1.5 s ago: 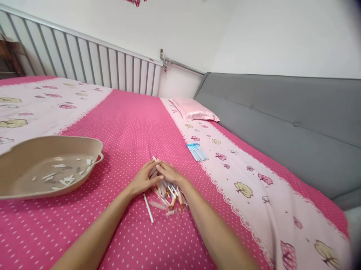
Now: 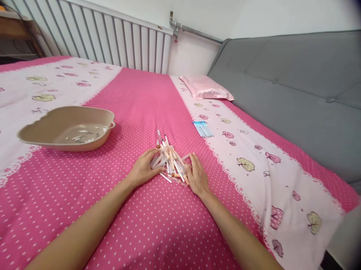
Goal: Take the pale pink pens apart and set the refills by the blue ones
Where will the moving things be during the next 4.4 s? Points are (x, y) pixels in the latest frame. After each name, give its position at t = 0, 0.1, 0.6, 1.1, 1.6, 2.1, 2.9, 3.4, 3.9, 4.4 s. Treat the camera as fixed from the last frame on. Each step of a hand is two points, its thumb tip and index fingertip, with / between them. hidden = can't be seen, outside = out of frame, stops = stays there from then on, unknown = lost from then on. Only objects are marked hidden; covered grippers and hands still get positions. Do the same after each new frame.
white pen refill: hidden hidden hidden (177, 170) (183, 167) (184, 166) (182, 164) (181, 166) (186, 166) (181, 168)
left hand: (165, 169)/(161, 151) (164, 168)/(161, 151) (162, 162)/(162, 156) (159, 157)/(158, 155) (155, 157)/(156, 154) (156, 157)/(158, 156) (154, 164)/(159, 164) (155, 165)/(160, 164) (168, 171)/(172, 169) (171, 175)/(175, 171)
right hand: (186, 165)/(190, 154) (189, 164)/(190, 155) (196, 164)/(195, 158) (178, 178)/(177, 171) (189, 171)/(185, 168) (190, 170)/(187, 168) (187, 164)/(184, 163) (184, 166)/(181, 165) (189, 164)/(193, 157) (186, 166)/(187, 155)

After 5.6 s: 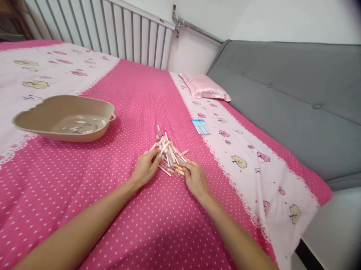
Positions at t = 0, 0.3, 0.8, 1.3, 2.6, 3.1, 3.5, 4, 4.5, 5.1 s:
white pen refill: (162, 150) (163, 150) (163, 151) (162, 150) (168, 155) (173, 159) (177, 161) hidden hidden hidden
translucent pale pink pen barrel: hidden hidden hidden hidden (194, 153) (193, 154) (183, 159) stops
left hand: (162, 155)/(164, 155) (163, 155)/(165, 155) (163, 156)/(165, 155) (162, 154)/(163, 154) (166, 161)/(168, 159) (169, 165)/(170, 162) (170, 167)/(173, 164) (171, 168)/(174, 165) stops
right hand: (187, 168)/(179, 165) (187, 169)/(178, 165) (185, 170)/(179, 167) (169, 176)/(167, 163) (201, 152)/(201, 151) (201, 151)/(200, 149) (194, 153)/(190, 152) (182, 158)/(181, 156) (179, 161)/(180, 156) (180, 161)/(179, 158)

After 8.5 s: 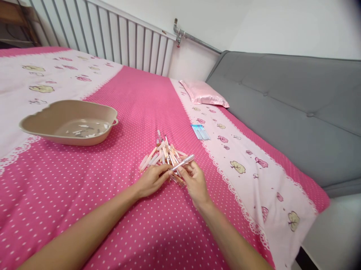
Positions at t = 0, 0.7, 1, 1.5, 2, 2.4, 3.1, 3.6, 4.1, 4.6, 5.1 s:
left hand: (173, 172)/(178, 172) (174, 172)/(178, 173) (174, 174)/(178, 172) (174, 172)/(174, 180) (174, 174)/(176, 179) (176, 178)/(175, 182) (176, 175)/(175, 184) (176, 175)/(176, 183) (174, 172)/(177, 180) (176, 175)/(176, 184) (175, 175)/(175, 184)
right hand: (179, 166)/(180, 159) (178, 167)/(180, 156) (178, 167)/(181, 163) (178, 166)/(180, 161) (177, 168)/(180, 158) (176, 169)/(179, 162) (176, 168)/(179, 158) (175, 169)/(179, 158) (176, 171)/(177, 159) (177, 170)/(173, 167) (176, 170)/(172, 167)

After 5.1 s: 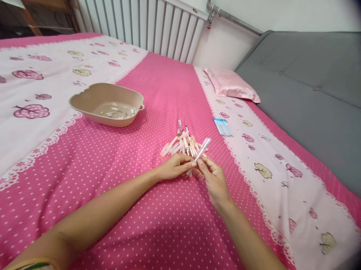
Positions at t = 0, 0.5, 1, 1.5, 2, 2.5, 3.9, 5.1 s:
left hand: (197, 164)/(195, 173) (197, 165)/(195, 173) (198, 164)/(195, 173) (198, 164)/(196, 173) (198, 166)/(196, 174) (198, 168)/(195, 175) (198, 170)/(193, 175) (161, 125)/(170, 136)
right hand: (198, 159)/(193, 156) (199, 160)/(193, 157) (199, 160)/(193, 157) (198, 160)/(192, 156) (197, 160)/(193, 157) (197, 162)/(193, 159) (198, 160)/(194, 161) (208, 157)/(203, 158)

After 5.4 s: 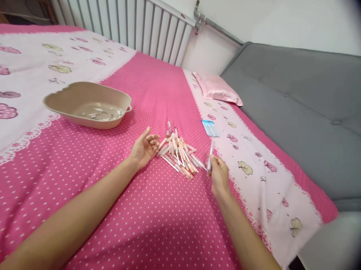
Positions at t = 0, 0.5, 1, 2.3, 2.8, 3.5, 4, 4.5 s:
translucent pale pink pen barrel: (210, 157) (215, 157) (215, 159) (214, 146) stops
left hand: (150, 127)/(159, 138) (150, 127)/(157, 136) (151, 128)/(157, 136) (151, 130)/(157, 137) (152, 129)/(158, 137) (151, 130)/(158, 137) (151, 130)/(159, 137) (158, 135)/(159, 141)
right hand: (212, 155)/(208, 160) (216, 159)/(218, 160) (217, 169)/(217, 171) (219, 154)/(221, 154) (259, 186)/(262, 182) unknown

